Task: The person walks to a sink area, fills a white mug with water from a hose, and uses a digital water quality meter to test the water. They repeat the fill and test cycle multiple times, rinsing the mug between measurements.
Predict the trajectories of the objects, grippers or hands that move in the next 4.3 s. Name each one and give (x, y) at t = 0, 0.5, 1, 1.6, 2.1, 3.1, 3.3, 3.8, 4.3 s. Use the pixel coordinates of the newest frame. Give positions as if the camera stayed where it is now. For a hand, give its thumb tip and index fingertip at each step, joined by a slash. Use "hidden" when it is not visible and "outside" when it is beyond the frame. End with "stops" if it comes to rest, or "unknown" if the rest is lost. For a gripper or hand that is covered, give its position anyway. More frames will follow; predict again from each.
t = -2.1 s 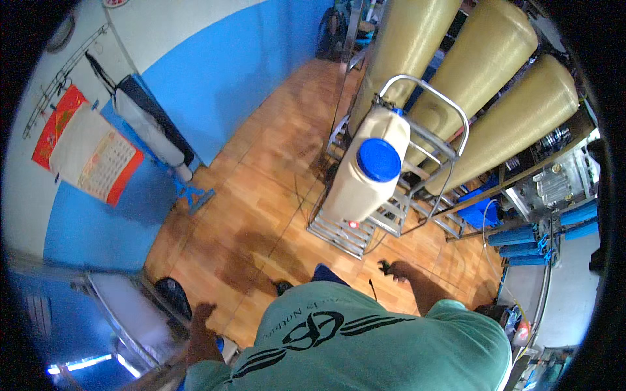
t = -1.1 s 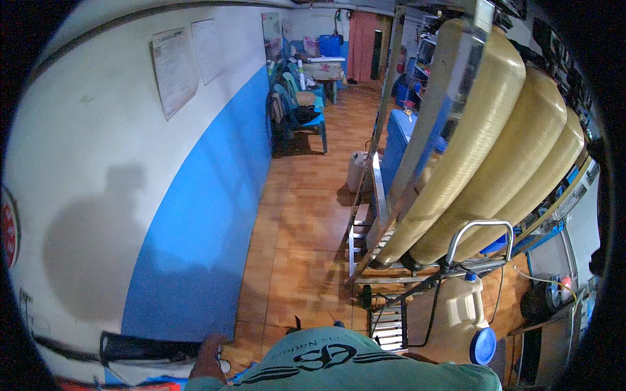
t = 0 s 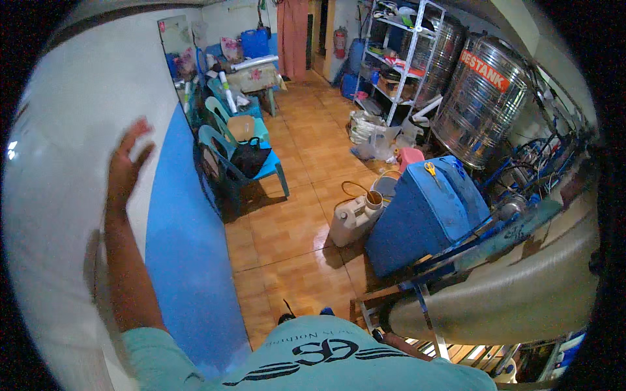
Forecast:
adjustable steel wrench: hidden hidden (356, 191) (365, 123) (350, 117) (326, 109) (324, 104) (306, 87) (318, 88)

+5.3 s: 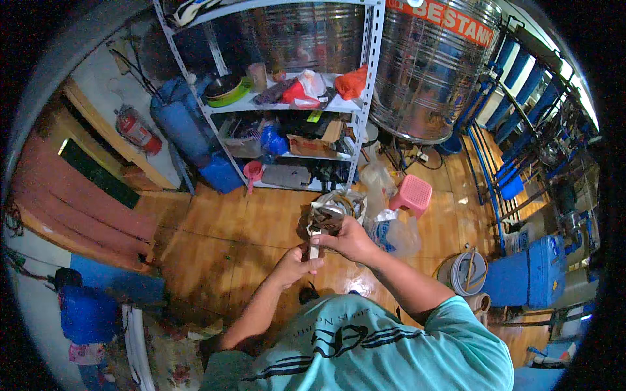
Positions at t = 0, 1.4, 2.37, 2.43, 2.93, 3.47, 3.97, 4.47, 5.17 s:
adjustable steel wrench: (329, 222) (446, 238) (513, 227) (517, 220) (518, 199) (522, 255) (520, 254) (521, 241) (517, 242)
white digital water meter: (314, 245) (450, 211) (523, 209) (526, 204) (519, 194) (523, 253) (518, 252) (519, 240) (515, 239)
long whitish meter cover: hidden (440, 206) (521, 207) (525, 202) (518, 193) (520, 256) (517, 254) (517, 239) (513, 237)
left hand: (321, 262)/(321, 251) (442, 210)/(446, 197) (530, 208)/(531, 201) (530, 203)/(532, 197) (531, 176)/(535, 173) (547, 177)/(547, 174) (544, 181)/(546, 180) (542, 190)/(542, 186) (544, 188)/(545, 183)
right hand: (314, 240)/(315, 222) (457, 215)/(450, 220) (521, 214)/(515, 211) (525, 208)/(518, 205) (524, 192)/(520, 190) (528, 250)/(522, 251) (522, 252)/(518, 251) (524, 241)/(519, 242) (520, 240)/(516, 242)

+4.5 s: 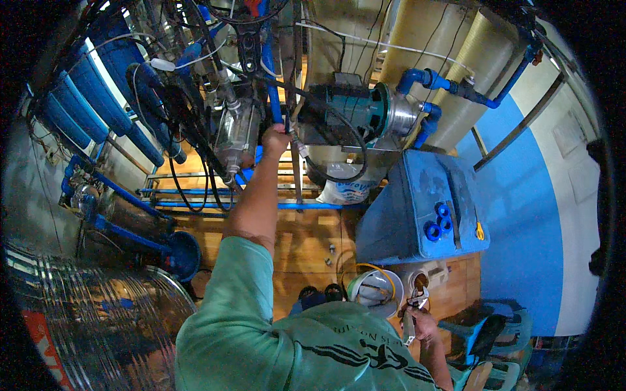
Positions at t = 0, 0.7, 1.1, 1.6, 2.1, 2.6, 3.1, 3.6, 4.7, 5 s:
adjustable steel wrench: (409, 315) (407, 321) (407, 321) (405, 322) (404, 325) (408, 342) (449, 368) (490, 337) (531, 251) (527, 208)
white digital water meter: (407, 321) (404, 328) (403, 329) (403, 329) (400, 331) (406, 332) (450, 358) (489, 324) (525, 246) (519, 206)
long whitish meter cover: (409, 332) (403, 339) (403, 340) (402, 340) (398, 342) (395, 343) (441, 359) (483, 321) (519, 250) (513, 214)
left hand: (292, 135)/(283, 129) (294, 136)/(285, 131) (292, 137)/(285, 130) (290, 136)/(283, 130) (287, 135)/(279, 129) (279, 204)/(278, 197) (403, 312)/(401, 308) (494, 325)/(492, 323) (526, 241)/(520, 250) (516, 203)/(514, 213)
right hand: (410, 308)/(405, 309) (407, 316)/(404, 315) (408, 315)/(404, 314) (407, 317)/(403, 316) (404, 318)/(400, 319) (412, 323)/(406, 326) (457, 352)/(451, 355) (498, 322)/(495, 320) (532, 242)/(528, 241) (526, 200)/(523, 199)

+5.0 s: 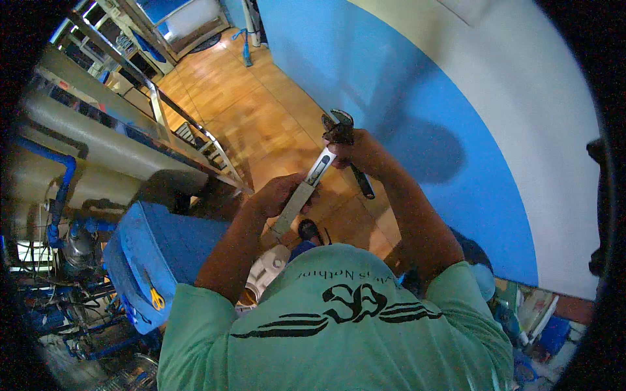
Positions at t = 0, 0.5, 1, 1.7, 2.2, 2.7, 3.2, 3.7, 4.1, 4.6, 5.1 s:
adjustable steel wrench: (349, 156) (368, 134) (279, 41) (211, 28) (184, 26) (156, 41) (135, 55) (131, 68) (98, 93) (86, 111) (80, 120)
white digital water meter: (318, 169) (235, 110) (194, 68) (149, 32) (118, 50) (119, 95) (125, 119) (82, 127) (92, 134) (74, 160) (61, 144)
long whitish meter cover: (292, 209) (236, 148) (205, 93) (159, 44) (128, 55) (127, 97) (135, 116) (85, 130) (98, 132) (79, 159) (65, 148)
left hand: (303, 171)/(317, 188) (228, 113)/(240, 120) (189, 70)/(200, 71) (146, 34)/(153, 31) (116, 52)/(121, 49) (117, 97)/(122, 93) (124, 121)/(127, 117) (81, 128)/(84, 127) (90, 136)/(93, 132) (73, 162)/(75, 158) (60, 145)/(63, 143)
right hand: (328, 145)/(325, 142) (354, 128)/(358, 134) (269, 42)/(273, 44) (259, 45)/(265, 46) (188, 28)/(190, 28) (199, 38)/(201, 39) (135, 59)/(137, 58) (134, 67)/(137, 65) (98, 96)/(100, 95) (86, 114)/(88, 112) (80, 122)/(82, 120)

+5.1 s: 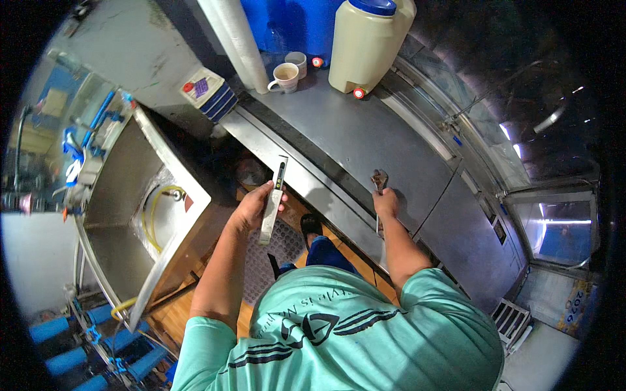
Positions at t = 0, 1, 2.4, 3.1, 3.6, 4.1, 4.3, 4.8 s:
white digital water meter: (279, 183) (358, 140) (367, 204) (328, 111) (331, 124) (328, 110) (322, 108) (312, 113)
long whitish meter cover: (270, 217) (332, 167) (347, 142) stops
white mug: (296, 65) (296, 65) (294, 63) (265, 101) (215, 131) (199, 152) (187, 157) (127, 184)
left hand: (270, 181)/(284, 189) (346, 141)/(354, 155) (305, 73)/(286, 67) (286, 111)/(253, 105) (240, 145)/(210, 133) (227, 167)/(197, 148) (216, 169)/(188, 153) (144, 195)/(137, 164)
right hand: (372, 191)/(381, 194) (373, 129)/(368, 123) (362, 183)/(359, 180) (327, 94)/(329, 90) (323, 109)/(323, 106) (329, 107)/(330, 104) (324, 102)/(326, 95) (145, 170)/(153, 133)

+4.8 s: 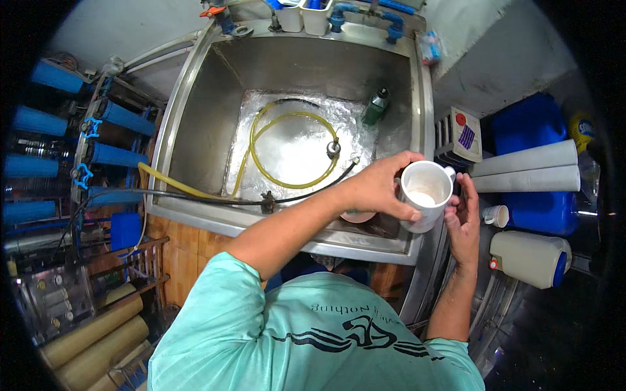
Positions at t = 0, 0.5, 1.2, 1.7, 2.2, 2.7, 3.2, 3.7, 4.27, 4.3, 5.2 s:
white mug: (425, 193) (308, 157) (314, 152) (332, 126) (317, 89) (317, 91) (308, 93) (305, 105) (294, 112) (295, 111) (303, 110)
yellow hose with black tip: (252, 145) (252, 145) (261, 122) (230, 126) (227, 143) (220, 147) (222, 142) (219, 137) (220, 139) (219, 139) (220, 134)
left hand: (416, 220)/(426, 164) (299, 136)/(301, 124) (263, 112)/(270, 117) (227, 120)/(239, 124) (220, 144)/(236, 148) (215, 145)/(229, 153) (216, 142)/(229, 150) (213, 137)/(226, 144) stops
right hand: (448, 211)/(467, 174) (334, 191)/(335, 198) (335, 181)/(337, 188) (350, 145)/(354, 155) (328, 99)/(328, 105) (327, 92)/(323, 95) (321, 92)/(319, 101) (322, 116)/(326, 131) (312, 121)/(324, 128) (312, 121)/(324, 126) (336, 113)/(337, 124)

